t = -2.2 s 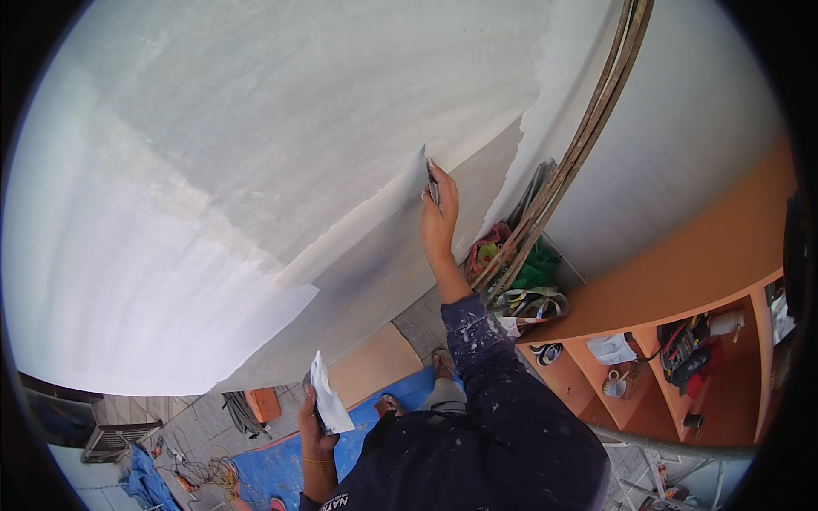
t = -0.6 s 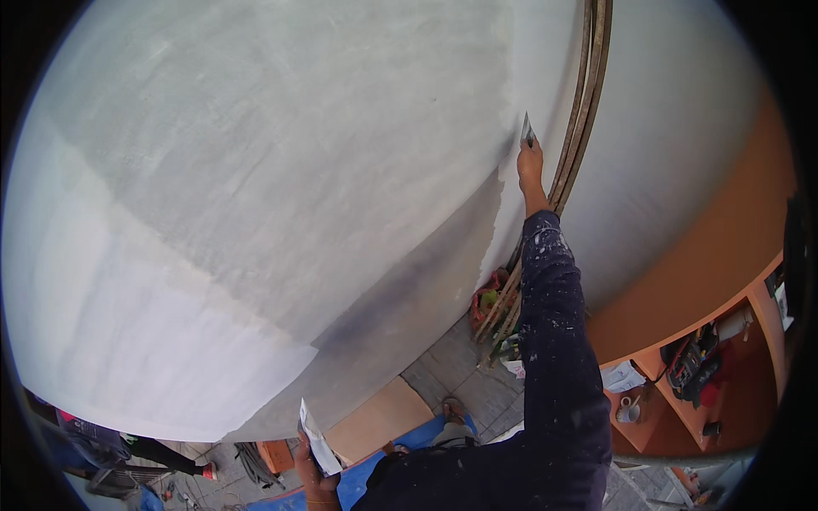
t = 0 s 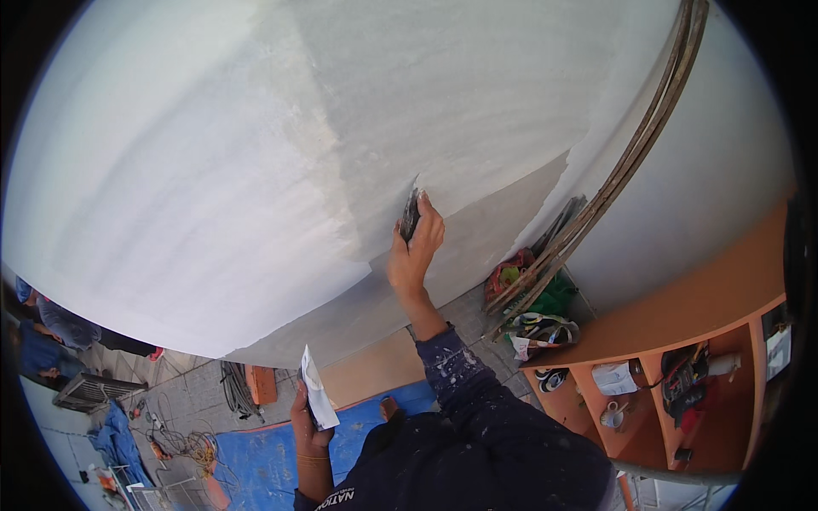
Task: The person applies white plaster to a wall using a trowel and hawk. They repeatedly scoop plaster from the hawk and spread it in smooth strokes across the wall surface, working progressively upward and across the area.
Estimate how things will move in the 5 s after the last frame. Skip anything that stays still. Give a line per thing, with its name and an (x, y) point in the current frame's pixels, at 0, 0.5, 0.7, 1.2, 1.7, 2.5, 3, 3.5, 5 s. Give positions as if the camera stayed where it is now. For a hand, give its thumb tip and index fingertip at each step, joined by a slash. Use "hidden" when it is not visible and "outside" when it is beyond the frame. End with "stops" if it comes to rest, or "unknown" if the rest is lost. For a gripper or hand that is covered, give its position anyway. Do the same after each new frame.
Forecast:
wide steel plastering blade (hawk): (316, 392) (305, 392) (329, 374) (374, 344) (364, 282) (402, 342) (358, 364) (310, 396) (363, 371)
small steel plastering scraper (trowel): (410, 211) (320, 308) (351, 380) (450, 292) (536, 223) (576, 152) (507, 194) (389, 264) (576, 155)
left hand: (298, 386)/(314, 375) (288, 385)/(303, 374) (303, 364)/(328, 355) (344, 332)/(360, 327) (332, 285)/(333, 278) (381, 330)/(382, 329) (341, 354)/(333, 344) (287, 389)/(295, 382) (348, 359)/(362, 353)
right hand: (401, 226)/(421, 197) (335, 327)/(318, 297) (367, 397)/(335, 396) (480, 318)/(427, 312) (536, 235)/(532, 212) (575, 158)/(576, 151) (499, 202)/(509, 188) (376, 266)/(399, 247) (576, 163)/(576, 153)

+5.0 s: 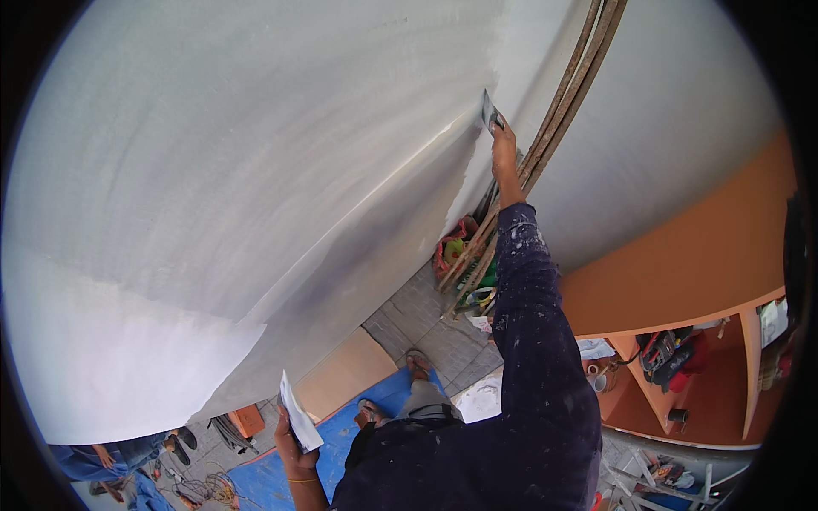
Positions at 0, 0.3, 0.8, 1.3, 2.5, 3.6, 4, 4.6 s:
wide steel plastering blade (hawk): (298, 416) (289, 428) (277, 455) (274, 434) (299, 454) (335, 455) (393, 452) (428, 441)
small steel plastering scraper (trowel): (491, 114) (415, 178) (289, 304) (262, 440) (337, 480) (344, 508) (384, 495) (416, 482)
left hand: (279, 410)/(293, 398) (269, 421)/(281, 410) (258, 451)/(269, 442) (257, 432)/(272, 422) (268, 451)/(289, 437) (309, 454)/(334, 448) (345, 508)/(342, 502) outside
right hand: (491, 124)/(491, 110) (418, 197)/(415, 173) (290, 319)/(286, 293) (279, 450)/(252, 449) (334, 490)/(319, 471) (341, 483)/(335, 480) (400, 475)/(392, 468) (433, 463)/(423, 458)

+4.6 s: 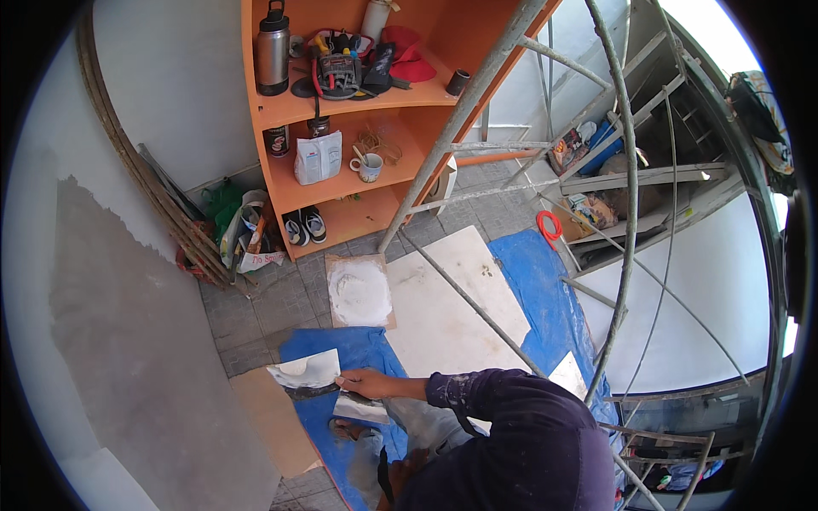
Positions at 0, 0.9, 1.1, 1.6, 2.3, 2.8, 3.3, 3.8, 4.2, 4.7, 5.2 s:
wide steel plastering blade (hawk): (307, 374) (300, 389) (301, 380) (270, 366) (264, 383) (266, 375) (265, 377) (273, 371) (276, 371) (282, 376) (285, 370)
small steel plastering scraper (trowel): (362, 408) (354, 417) (348, 406) (330, 346) (341, 281) (342, 294) (362, 298) (361, 308) (365, 303) (353, 280) (357, 279)
left hand: (421, 460)/(412, 461) (451, 469)/(455, 464) (360, 425)/(357, 417) (265, 375)/(261, 368) (258, 391)/(256, 385) (260, 382)/(258, 376) (258, 384)/(257, 378) (264, 376)/(263, 371) (266, 375)/(266, 369) (269, 376)/(271, 370) (275, 371)/(276, 365)
right hand: (335, 381)/(335, 387) (326, 393)/(328, 400) (322, 385)/(321, 394) (318, 339)/(313, 337) (340, 278)/(339, 276) (347, 295)/(339, 295) (369, 298)/(360, 299) (367, 307)/(359, 304) (366, 302)/(360, 300) (359, 285)/(353, 283) (363, 284)/(357, 283)

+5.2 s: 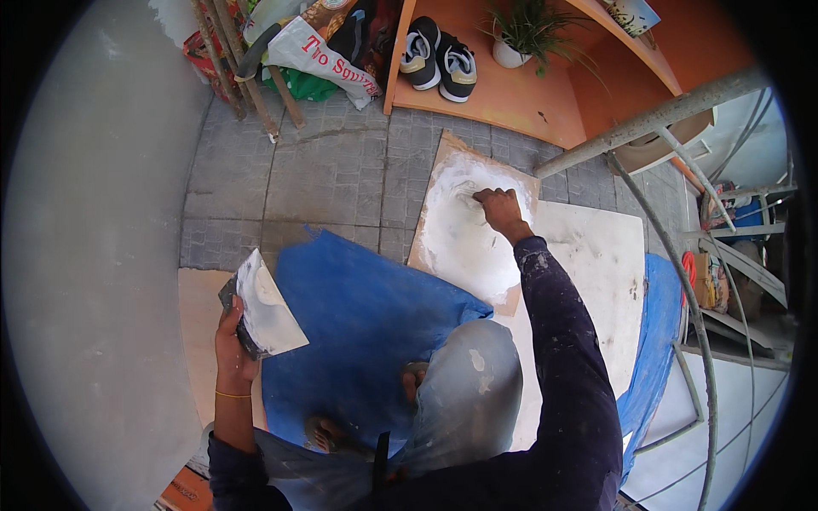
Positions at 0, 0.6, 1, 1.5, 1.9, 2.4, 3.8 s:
wide steel plastering blade (hawk): (262, 308) (297, 294) (402, 244) (335, 293) (334, 293) (338, 284) (499, 257)
small steel plastering scraper (trowel): (479, 198) (482, 226) (506, 222) (473, 240) (479, 215) (477, 236) (553, 275)
left hand: (237, 301)/(250, 287) (277, 282)/(286, 273) (384, 228)/(390, 226) (315, 278)/(322, 269) (312, 281)/(320, 272) (318, 273)/(323, 266) (477, 213)/(493, 204)
right hand: (486, 212)/(476, 205) (489, 232)/(481, 223) (512, 234)/(509, 214) (477, 247)/(474, 233) (486, 227)/(480, 219) (480, 240)/(473, 232) (545, 302)/(538, 293)

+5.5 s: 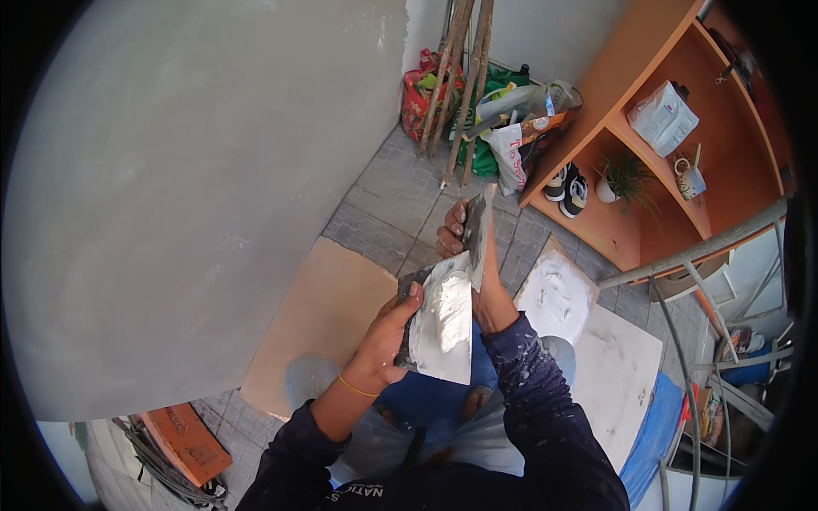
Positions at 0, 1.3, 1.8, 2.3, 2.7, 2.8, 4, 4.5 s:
wide steel plastering blade (hawk): (437, 319) (264, 414) (246, 450) (218, 449) (225, 462) (223, 473) stops
small steel plastering scraper (trowel): (479, 236) (315, 259) (319, 227) (224, 236) (142, 114) (145, 104) (119, 103) (111, 108)
left hand: (410, 286)/(433, 283) (236, 416)/(252, 402) (221, 451)/(234, 437) (196, 450)/(208, 436) (208, 470)/(213, 452) (208, 481)/(211, 463) stops
right hand: (483, 206)/(463, 229) (326, 252)/(313, 246) (320, 231)/(328, 212) (219, 264)/(229, 196) (127, 109)/(135, 75) (136, 109)/(139, 72) (121, 116)/(104, 90) (109, 122)/(101, 88)

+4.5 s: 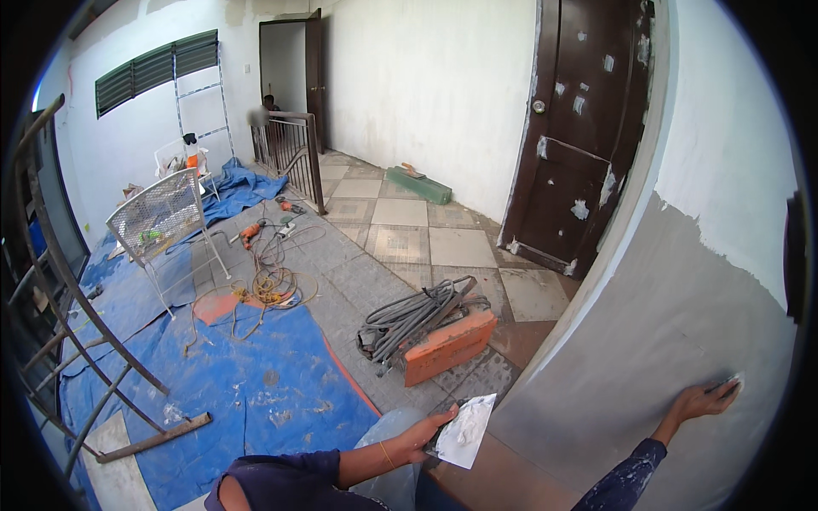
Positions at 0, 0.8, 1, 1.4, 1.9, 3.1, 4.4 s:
wide steel plastering blade (hawk): (463, 431) (566, 367) (597, 372) (561, 330) (460, 397) (447, 404) (453, 399)
small steel plastering scraper (trowel): (730, 386) (611, 429) (626, 429) (659, 433) hidden hidden (667, 231)
left hand: (455, 410)/(470, 422) (549, 342)/(554, 349) (585, 349)/(584, 365) (536, 312)/(541, 308) (455, 376)/(459, 370) (438, 380)/(448, 384) (441, 374)/(454, 377)
right hand: (723, 381)/(741, 377) (613, 452)/(609, 421) (617, 456)/(614, 420) (655, 442)/(667, 419) unknown

